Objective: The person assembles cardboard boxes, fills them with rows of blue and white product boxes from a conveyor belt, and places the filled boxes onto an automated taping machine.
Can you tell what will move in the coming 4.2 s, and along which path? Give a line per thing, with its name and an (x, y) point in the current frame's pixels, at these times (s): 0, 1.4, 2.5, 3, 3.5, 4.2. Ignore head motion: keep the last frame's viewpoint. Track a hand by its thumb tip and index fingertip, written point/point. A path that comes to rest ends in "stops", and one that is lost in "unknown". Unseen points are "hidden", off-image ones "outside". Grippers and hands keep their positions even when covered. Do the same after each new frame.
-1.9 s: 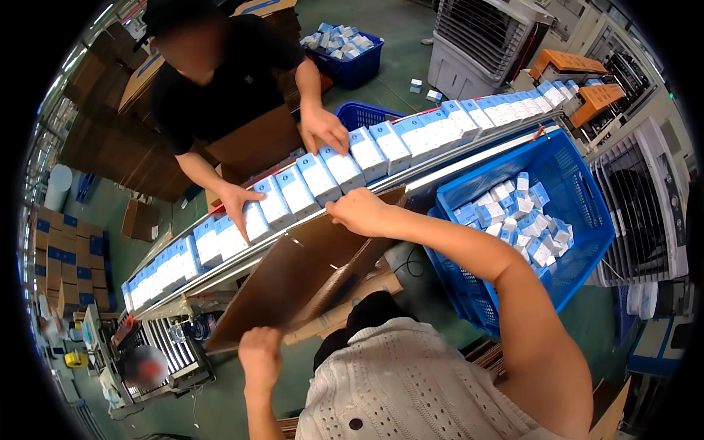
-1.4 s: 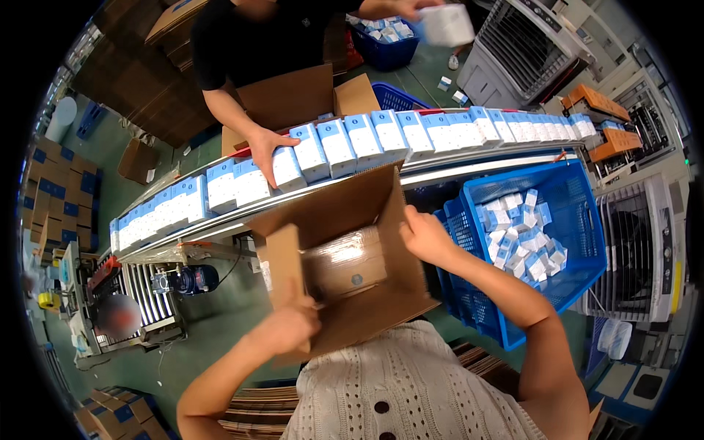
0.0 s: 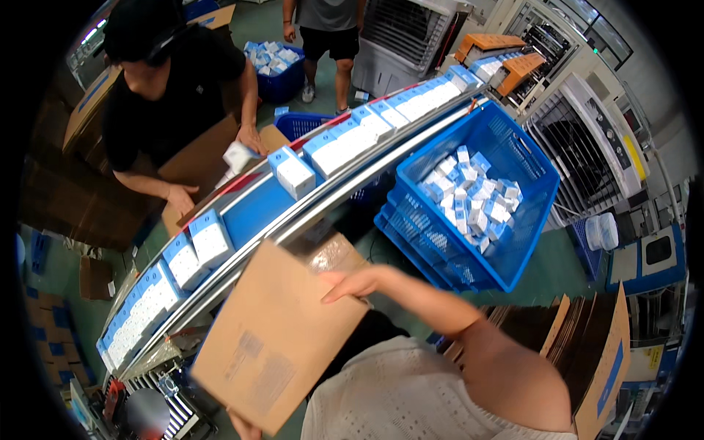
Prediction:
brown cardboard box: (280, 335) (311, 294) (303, 290) (320, 288) stops
row of blue and white boxes: hidden hidden (238, 221) (211, 243) (221, 237) (329, 311)
left hand: (226, 402)/(240, 388) (232, 340)/(230, 340) (204, 258)/(196, 242) (187, 269)/(181, 262) (191, 253)/(173, 260) (299, 339)/(299, 340)
right hand: (324, 303)/(306, 292) (361, 256)/(372, 251) (319, 275)/(324, 274) (241, 205)/(245, 203) (240, 213)/(257, 192) (373, 294)/(370, 291)

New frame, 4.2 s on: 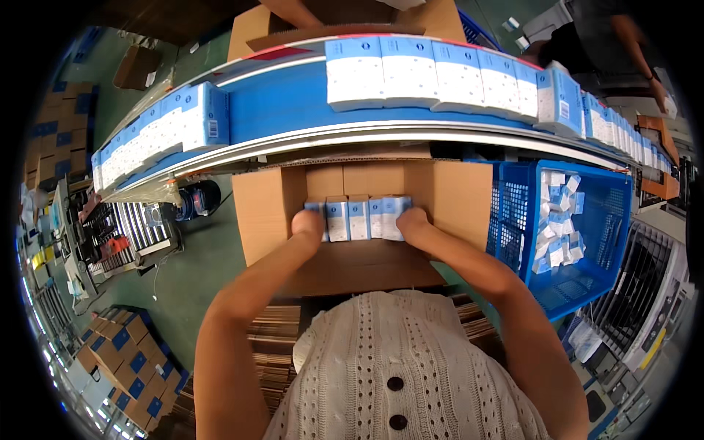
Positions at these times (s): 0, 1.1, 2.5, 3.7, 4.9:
row of blue and white boxes: (359, 219) (380, 222) stops
row of blue and white boxes: hidden hidden hidden (508, 84) (380, 204)
blue and white product box: (559, 101) (535, 144) (360, 87) hidden hidden
left hand: (313, 227)/(311, 227) (343, 122)/(351, 107) (363, 61)/(350, 54) (458, 89)/(439, 64) (339, 214)/(307, 189)
right hand: (411, 233)/(409, 228) (546, 156)/(553, 144) (469, 62)/(461, 50) (599, 71)/(596, 71) (424, 212)/(447, 196)

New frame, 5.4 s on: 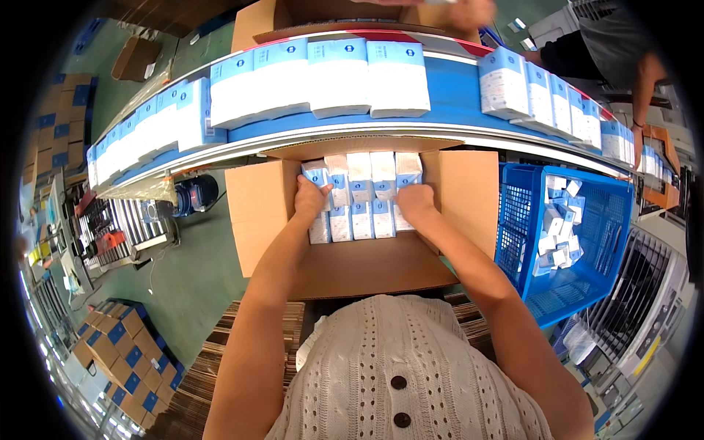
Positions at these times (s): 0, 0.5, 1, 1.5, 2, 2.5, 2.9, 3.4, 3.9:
row of blue and white boxes: hidden hidden hidden hidden (402, 73) (435, 80) (413, 99) (372, 228) (381, 230)
left hand: (329, 184)/(302, 176) (356, 204)/(370, 189) (401, 242)/(414, 232) (398, 251)/(400, 248) (355, 93)/(330, 50) (369, 70)/(332, 59) (322, 104)/(253, 74) (333, 181)/(334, 166) (332, 72)/(318, 60)
right hand: (397, 194)/(406, 198) (382, 184)/(397, 188) (388, 190)/(402, 193) (395, 171)/(396, 167) (395, 76)/(414, 62) (499, 77)/(512, 78) (499, 116)/(524, 106) (431, 231)/(432, 230) (561, 101)/(559, 106)

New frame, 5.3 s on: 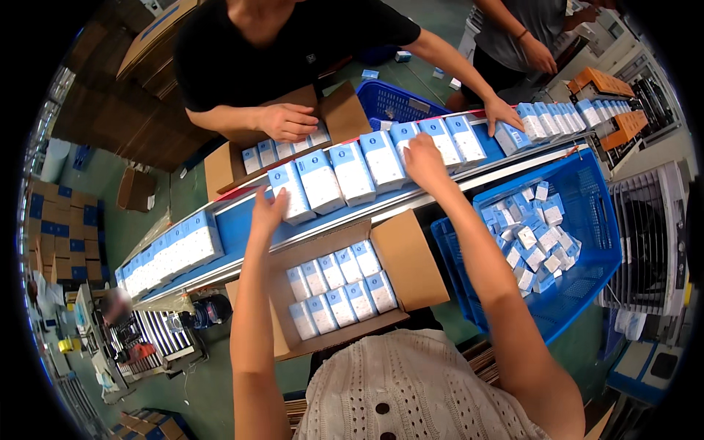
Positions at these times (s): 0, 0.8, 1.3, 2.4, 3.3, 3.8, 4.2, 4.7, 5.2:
row of blue and white boxes: (350, 173) (289, 243) (332, 274) (337, 272) stops
row of blue and white boxes: hidden hidden hidden (200, 241) (384, 164) (341, 292) (353, 314) stops
left hand: (285, 191)/(269, 189) (244, 267)/(205, 251) (311, 284)/(279, 278) (205, 250)/(180, 233) (337, 165)/(308, 165) (287, 324)/(256, 307) (178, 274)/(166, 270) (206, 241)/(197, 235) (175, 260)/(171, 252)
right hand: (405, 153)/(411, 153) (342, 210)/(369, 184) (355, 264)/(368, 257) (209, 241)/(219, 219) (433, 138)/(441, 132) (399, 283)/(413, 262) (416, 295)/(422, 291) (416, 293)/(421, 287) (410, 293)/(416, 288)

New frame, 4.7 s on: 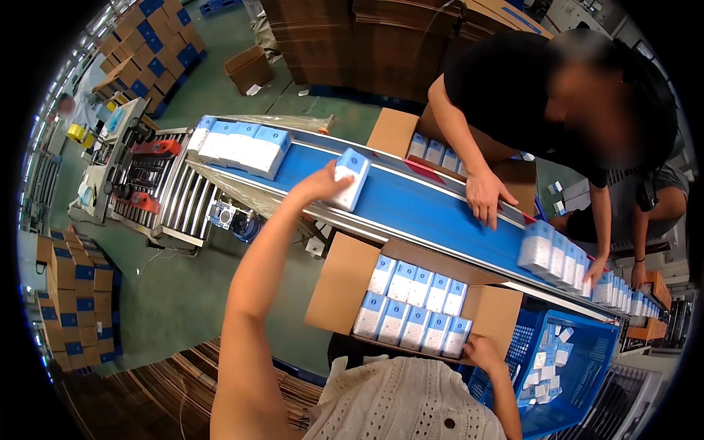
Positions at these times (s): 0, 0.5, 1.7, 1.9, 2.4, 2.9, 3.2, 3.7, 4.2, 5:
brown cardboard box: (412, 306) (414, 303) (419, 313) (419, 313) (419, 313) (419, 313) (419, 313) (422, 314) (414, 317) (356, 327)
row of blue and white boxes: hidden hidden (565, 266) (541, 248) (510, 231) (427, 293) (433, 291) (432, 290) hidden hidden
left hand: (345, 175)/(333, 161) (293, 161)/(289, 150) (546, 269)/(551, 238) (528, 267)/(537, 240) (491, 215)/(464, 192) (388, 292)/(377, 268) (404, 294)/(418, 278) (359, 347)/(366, 319) (373, 337)/(357, 306) (279, 295)/(290, 300)
right hand: (465, 346)/(469, 344) (466, 343)/(470, 342) (588, 261)/(588, 267) (556, 270)/(564, 267) (544, 246)/(550, 241) (462, 317)/(470, 317) (448, 314)/(457, 316) (472, 332)/(471, 333) (474, 309)/(477, 309) (415, 303)/(400, 308)

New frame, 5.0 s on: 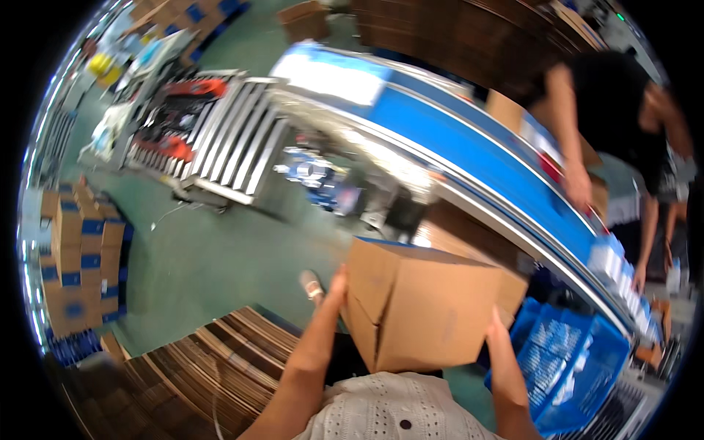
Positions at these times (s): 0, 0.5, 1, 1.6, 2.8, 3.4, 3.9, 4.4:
brown cardboard box: (420, 306) (245, 218) (221, 123) (208, 104) hidden hidden hidden hidden
flattened cardboard box: hidden hidden hidden hidden hidden hidden (621, 365) (588, 311)
left hand: (340, 261)/(349, 267) (191, 182)/(194, 192) (222, 117)/(211, 109) (230, 137)/(233, 130) (391, 283)/(394, 279) outside (608, 223)/(606, 209) (569, 311)/(602, 288)
right hand: (485, 289)/(467, 292) (311, 226)/(299, 226) (262, 122)/(265, 136) (231, 131)/(237, 136) outside outside (643, 375)/(651, 367) (618, 320)/(611, 321)

